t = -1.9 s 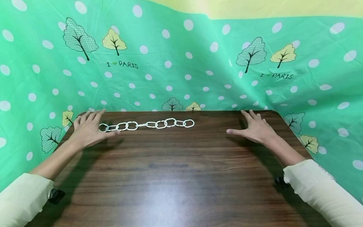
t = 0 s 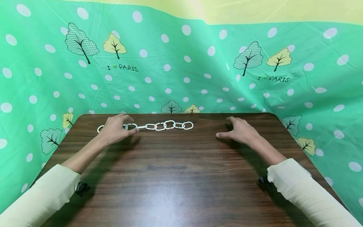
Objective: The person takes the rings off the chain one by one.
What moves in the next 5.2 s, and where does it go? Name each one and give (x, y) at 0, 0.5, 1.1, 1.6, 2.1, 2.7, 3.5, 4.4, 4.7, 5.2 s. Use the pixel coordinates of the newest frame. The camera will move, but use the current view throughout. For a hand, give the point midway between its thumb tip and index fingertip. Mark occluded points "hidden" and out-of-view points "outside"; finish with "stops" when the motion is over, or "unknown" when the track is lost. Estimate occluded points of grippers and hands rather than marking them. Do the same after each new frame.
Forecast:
white plastic chain: (136, 127) (136, 127) (136, 127) (136, 127) (136, 127) (136, 127) (136, 127) (136, 127) (136, 127) (132, 134)
left hand: (140, 126) (147, 125) (155, 124) (162, 125) (166, 124) (168, 124) (175, 126) (186, 129) (186, 127) (188, 125)
right hand: (228, 126) (226, 124) (223, 125) (221, 125) (218, 127) (213, 128) (208, 129) (203, 128) (201, 128) (199, 128)

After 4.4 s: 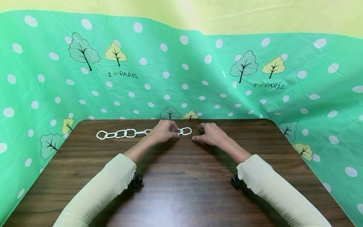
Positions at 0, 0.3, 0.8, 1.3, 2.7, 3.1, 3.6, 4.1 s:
right hand: (201, 133) (199, 133) (197, 133) (194, 130) (197, 131) (199, 129) (199, 128) (196, 126)

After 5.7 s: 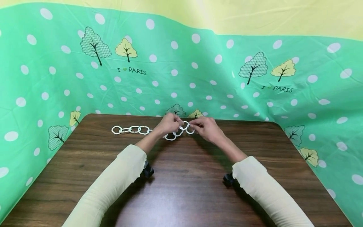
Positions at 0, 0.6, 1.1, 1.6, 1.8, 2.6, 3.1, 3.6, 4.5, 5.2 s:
white plastic ring: (190, 128) (197, 129) (205, 131) (218, 131) (220, 132) (236, 134) (236, 134) (236, 133) hidden (237, 134)
right hand: (195, 125) (203, 125) (211, 127) (225, 127) (229, 128) (242, 130) (244, 129) (240, 127) (216, 125) (203, 124)

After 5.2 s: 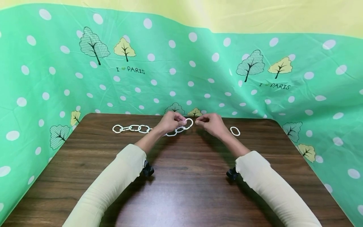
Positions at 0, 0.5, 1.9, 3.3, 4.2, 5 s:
white plastic ring: (188, 124) (188, 124) (188, 123) (190, 123) (192, 125) (200, 128)
left hand: (191, 123) (192, 123) (189, 123) (189, 130) stops
right hand: (201, 122) (197, 122) (196, 121) (198, 123) (202, 127) (209, 128)

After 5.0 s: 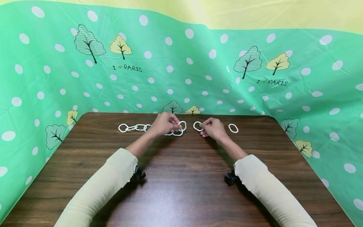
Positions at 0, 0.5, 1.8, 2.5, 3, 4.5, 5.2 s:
white plastic ring: (199, 126) (203, 127) (221, 131) (225, 130) stops
right hand: (207, 126) (212, 127) (231, 133) (235, 132) (231, 131) (195, 124) (194, 125)

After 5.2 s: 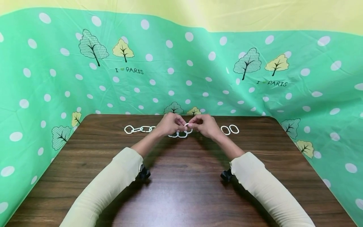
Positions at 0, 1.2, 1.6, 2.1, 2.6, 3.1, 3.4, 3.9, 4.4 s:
white plastic ring: (188, 128) (190, 124) (190, 125) (191, 126) (191, 127) (195, 127) (198, 128) (205, 129) (210, 130)
right hand: (194, 125) (199, 122) (199, 124) (199, 125) (200, 129) (203, 128) (206, 129) (213, 130) (219, 133)

